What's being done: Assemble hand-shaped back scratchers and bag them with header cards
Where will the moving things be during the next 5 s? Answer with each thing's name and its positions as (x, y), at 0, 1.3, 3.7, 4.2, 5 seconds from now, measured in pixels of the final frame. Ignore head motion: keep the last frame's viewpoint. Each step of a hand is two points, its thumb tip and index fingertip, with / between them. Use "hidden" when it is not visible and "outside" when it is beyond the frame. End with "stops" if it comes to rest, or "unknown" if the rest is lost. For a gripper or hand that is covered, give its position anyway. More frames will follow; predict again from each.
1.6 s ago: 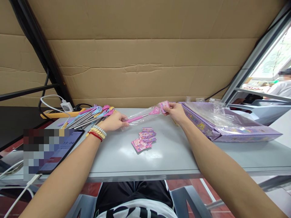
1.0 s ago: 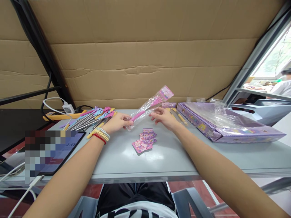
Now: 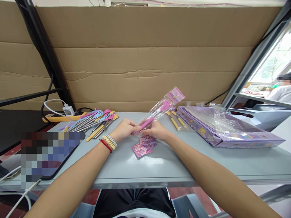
bagged pink back scratcher with header card: (159, 111) (147, 110) (177, 120) stops
left hand: (144, 128)/(140, 134) (144, 128)/(144, 134) (134, 132)/(134, 131) stops
right hand: (140, 134)/(140, 128) (146, 129)/(146, 132) (176, 128)/(184, 124) (178, 128)/(182, 125) (160, 120)/(159, 120)

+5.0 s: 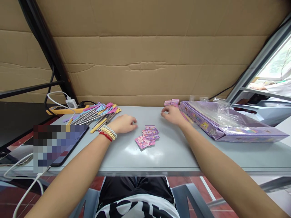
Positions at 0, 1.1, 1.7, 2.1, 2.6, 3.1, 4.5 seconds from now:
telescopic metal rod with pink hand-shaped head: hidden hidden (144, 113) (150, 108) (165, 107) (164, 108) (162, 107)
left hand: (137, 126)/(136, 124) (105, 111)/(104, 111) (137, 117)/(140, 114) (135, 115)/(134, 117) (124, 110)/(123, 109) (98, 108)/(91, 109) (126, 113)/(128, 112)
right hand: (163, 114)/(162, 114) (155, 123)/(156, 124) (150, 116)/(151, 117) (161, 104)/(163, 108) (160, 104)/(159, 106) (159, 105)/(157, 108) (166, 100)/(157, 105)

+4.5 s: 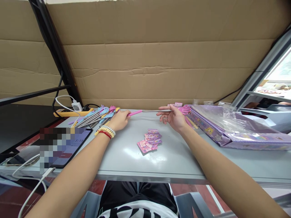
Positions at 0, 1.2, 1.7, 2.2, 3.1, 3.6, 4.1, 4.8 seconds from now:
telescopic metal rod with pink hand-shaped head: (165, 111) (160, 113) (159, 113) (155, 114) (158, 124) (155, 123) stops
pink handle sleeve: (134, 113) (134, 116) (132, 117) (130, 116) (140, 125) (141, 124) (142, 124) (146, 124)
left hand: (129, 116)/(131, 115) (136, 116)/(135, 120) (137, 117)/(135, 119) (136, 116)/(129, 121) (140, 126)/(143, 126) (144, 125)/(144, 125) (146, 124)/(144, 125) (149, 124)/(144, 128)
right hand: (169, 104)/(160, 109) (167, 108)/(160, 111) (165, 110)/(162, 117) (159, 109)/(158, 120) (165, 115)/(168, 122) (156, 114)/(161, 124) (156, 122)/(162, 123) (153, 121)/(157, 124)

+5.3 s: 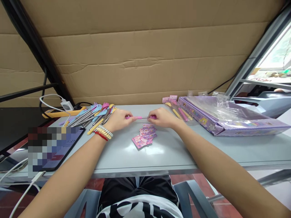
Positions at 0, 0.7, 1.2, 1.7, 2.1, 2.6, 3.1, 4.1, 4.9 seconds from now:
telescopic metal rod with pink hand-shaped head: (146, 117) (144, 118) (140, 119) (145, 103) (151, 97) (153, 97) (145, 102) (157, 95) (153, 101)
pink handle sleeve: (133, 117) (132, 119) (132, 121) (113, 111) (102, 105) (100, 103) hidden (99, 102) (102, 107)
left hand: (137, 118)/(132, 121) (136, 119)/(127, 125) (138, 121)/(135, 125) (125, 109)/(126, 111) (103, 103)/(104, 102) (102, 103)/(104, 102) (130, 106)/(129, 107) (101, 101)/(103, 103) (105, 106)/(107, 106)
right hand: (149, 120)/(150, 121) (146, 120)/(147, 120) (143, 121)/(144, 120) (164, 96)/(170, 96) (204, 89)/(210, 86) (221, 93)/(223, 93) (168, 92)/(167, 97) unknown

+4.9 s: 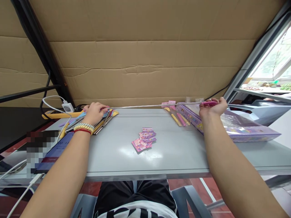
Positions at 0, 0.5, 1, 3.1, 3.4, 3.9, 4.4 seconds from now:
telescopic metal rod with pink hand-shaped head: (154, 106) (155, 108) (155, 107) (152, 104) (152, 105) (155, 108) (140, 109)
left hand: (106, 109)/(108, 109) (107, 110)/(106, 109) (112, 111)/(113, 111) (101, 107)/(103, 106) (102, 107)/(104, 107) (115, 113)/(116, 114) (125, 113)/(126, 113)
right hand: (220, 99)/(214, 100) (216, 100)/(211, 99) (210, 98)/(206, 98) (209, 100)/(207, 100) (208, 100)/(204, 101) (203, 101)/(203, 100) (162, 100)/(156, 97)

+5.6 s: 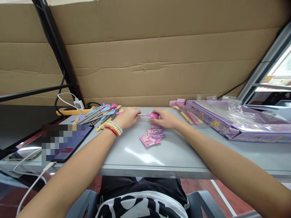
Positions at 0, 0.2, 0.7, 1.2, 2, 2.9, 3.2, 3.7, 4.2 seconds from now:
telescopic metal rod with pink hand-shaped head: (145, 115) (147, 114) (149, 115) (154, 117) (154, 116) (152, 117) (152, 118) (153, 120) (154, 119)
pink handle sleeve: (136, 114) (137, 113) (136, 114) (142, 118) (142, 116) (140, 117) (141, 118) (140, 120) (141, 120)
left hand: (140, 117)/(140, 116) (141, 116)/(136, 117) (140, 115)/(133, 117) (141, 120)/(139, 124) (138, 117)/(138, 118) (139, 120)/(141, 119) (139, 118)/(139, 119) (133, 120)/(137, 120) (125, 115)/(126, 113)
right hand: (150, 119)/(152, 118) (152, 117)/(157, 118) (153, 118)/(158, 120) (157, 119)/(161, 121) (157, 116)/(161, 119) (156, 118)/(156, 120) (156, 118)/(158, 123) (157, 121)/(157, 123) (159, 120)/(158, 121)

